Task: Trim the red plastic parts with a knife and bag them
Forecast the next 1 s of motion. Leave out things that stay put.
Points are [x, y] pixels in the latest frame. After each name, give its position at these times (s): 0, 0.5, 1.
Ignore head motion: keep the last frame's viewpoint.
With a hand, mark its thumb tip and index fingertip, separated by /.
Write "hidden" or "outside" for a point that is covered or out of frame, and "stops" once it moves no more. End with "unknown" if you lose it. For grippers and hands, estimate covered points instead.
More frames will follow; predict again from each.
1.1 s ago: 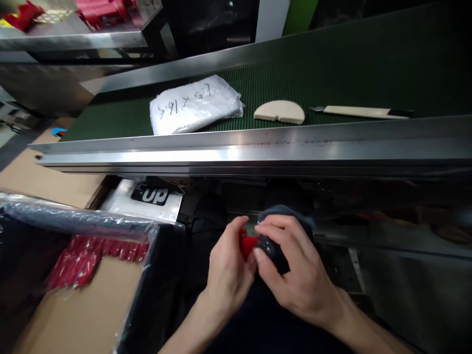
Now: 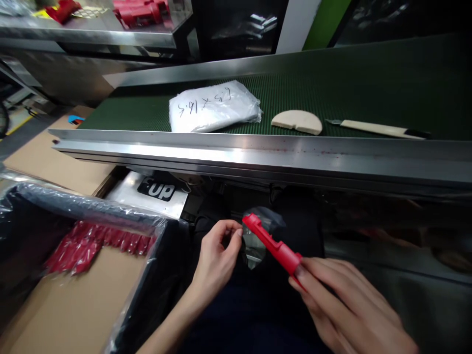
red plastic part: [274, 247] [267, 253] [256, 253]
small clear plastic bag: [261, 222] [271, 238] [239, 230]
left hand: [243, 230]/[243, 233] [235, 220]/[236, 226] [233, 238]/[240, 238]
right hand: [303, 280]/[290, 274] [298, 288]/[286, 284] [285, 274]/[263, 264]

